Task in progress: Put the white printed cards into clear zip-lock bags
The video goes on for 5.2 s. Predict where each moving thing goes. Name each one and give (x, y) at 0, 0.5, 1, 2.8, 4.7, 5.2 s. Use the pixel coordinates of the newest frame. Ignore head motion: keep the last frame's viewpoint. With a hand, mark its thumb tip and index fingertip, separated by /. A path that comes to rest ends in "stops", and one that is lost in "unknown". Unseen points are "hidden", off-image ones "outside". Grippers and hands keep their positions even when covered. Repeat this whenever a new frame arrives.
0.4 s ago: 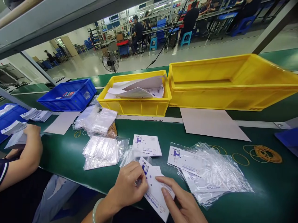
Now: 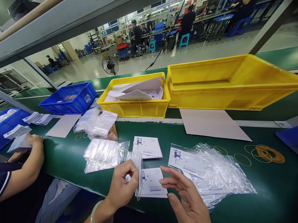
pile of bagged printed cards: (212, 172) (212, 172) (212, 172) (225, 188) (195, 105) (191, 107)
white printed card: (139, 177) (164, 186) (192, 193) (206, 205) hidden hidden
clear zip-lock bag: (137, 173) (162, 183) (191, 187) (208, 202) hidden hidden
white printed card: (154, 183) (154, 183) (154, 183) (154, 183) (154, 183) (163, 186)
left hand: (137, 171)/(134, 182) (154, 175)/(150, 157) (191, 173)/(189, 161) (212, 188)/(202, 176) unknown
right hand: (170, 192)/(165, 170) (169, 184)/(162, 185) (211, 177)/(197, 178) (221, 193)/(227, 185) (210, 105)/(210, 105) (166, 175)/(164, 175)

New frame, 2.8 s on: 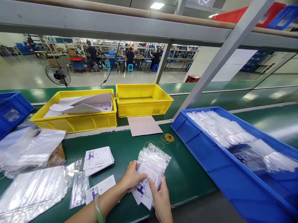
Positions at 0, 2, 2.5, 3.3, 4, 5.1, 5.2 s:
pile of bagged printed cards: (151, 170) (135, 115) stops
white printed card: (101, 191) (101, 191) (111, 194) (108, 196) (104, 199) (92, 214) (92, 214)
clear zip-lock bag: (79, 189) (79, 189) (79, 189) (78, 190) (65, 182) (94, 186) (94, 186)
right hand: (151, 176)/(155, 168) (142, 115)/(143, 115) (115, 181)/(115, 182) (114, 181)/(118, 186) (110, 182)/(115, 184) (89, 203)/(85, 210) (90, 202)/(85, 210)

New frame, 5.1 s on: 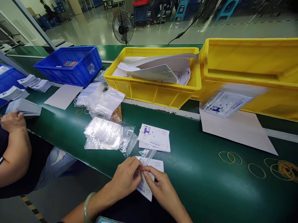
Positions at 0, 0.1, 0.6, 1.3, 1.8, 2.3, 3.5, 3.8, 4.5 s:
white printed card: (146, 185) (146, 185) (146, 184) (146, 184) (150, 177) (161, 181) (136, 171) (156, 175) (160, 187)
clear zip-lock bag: (146, 159) (146, 159) (146, 164) (139, 159) (138, 166) (134, 160) (139, 174) (159, 178) (168, 189)
left hand: (137, 170)/(141, 172) (137, 170)/(141, 172) (140, 173)/(135, 178) (134, 164)/(135, 173) (132, 166)/(131, 174) (138, 167)/(138, 175) (137, 163)/(134, 176) (143, 169)/(144, 159) (157, 181)/(156, 190)
right hand: (143, 171)/(136, 171) (143, 171)/(136, 171) (142, 171)/(139, 175) (146, 172)/(145, 181) (152, 169)/(150, 176) (169, 185)/(162, 178) (146, 190)/(156, 165) (160, 179)/(154, 179) (164, 184)/(159, 191)

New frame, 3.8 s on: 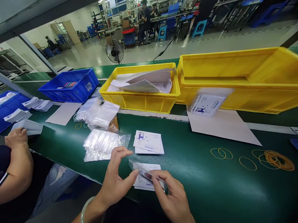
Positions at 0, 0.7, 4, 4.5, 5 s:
white printed card: (148, 175) (154, 185) (196, 179) stops
clear zip-lock bag: (146, 173) (156, 182) (196, 175) stops
white printed card: (147, 177) (147, 177) hidden (144, 181) (147, 184)
clear zip-lock bag: hidden (124, 143) (123, 141) (128, 149) (139, 157)
left hand: (136, 170)/(136, 160) (150, 180)/(150, 189) (119, 154)/(121, 154) (134, 169)/(130, 175) (141, 176)/(142, 182)
right hand: (153, 177)/(147, 177) (156, 182)/(153, 190) unknown

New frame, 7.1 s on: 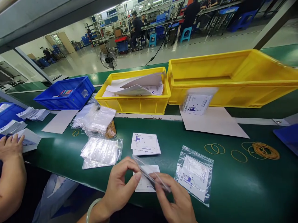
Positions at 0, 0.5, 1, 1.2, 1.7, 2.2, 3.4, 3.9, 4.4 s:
white printed card: (151, 174) (151, 184) (152, 188) (152, 188) (195, 180) (218, 181) stops
clear zip-lock bag: (150, 173) (151, 182) (152, 186) (152, 186) (196, 175) (217, 176) stops
white printed card: (147, 178) (147, 178) (147, 178) (147, 178) (147, 178) (155, 179) (149, 184) (147, 182) (137, 180)
left hand: (140, 172)/(139, 172) (148, 183)/(147, 190) (152, 183)/(152, 190) (156, 186)/(155, 192) (157, 199)/(155, 164) (156, 192)/(157, 167) (98, 146)/(98, 151) (109, 159)/(109, 157) (111, 168)/(114, 171)
right hand: (156, 184)/(151, 181) (162, 183)/(155, 188) (158, 183)/(154, 193) (156, 185)/(154, 197) (196, 162)/(201, 156) (184, 177)/(181, 165) (158, 174)/(157, 170) (155, 175)/(154, 175) (146, 174)/(143, 168)

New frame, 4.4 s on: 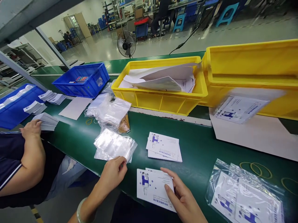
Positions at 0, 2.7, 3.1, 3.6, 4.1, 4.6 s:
white printed card: (156, 189) outside outside outside outside outside
clear zip-lock bag: (120, 147) (151, 168) (163, 194) (176, 199) (179, 206) (186, 213)
left hand: (123, 164)/(126, 168) (160, 188)/(159, 198) (167, 189)/(160, 202) (172, 200)/(167, 200) (179, 204)/(168, 212) (192, 212)/(188, 222)
right hand: (164, 181)/(158, 172) (187, 215)/(177, 185) (167, 221)/(174, 189) (194, 206)/(178, 206) (194, 207)/(181, 213) (198, 213)/outside

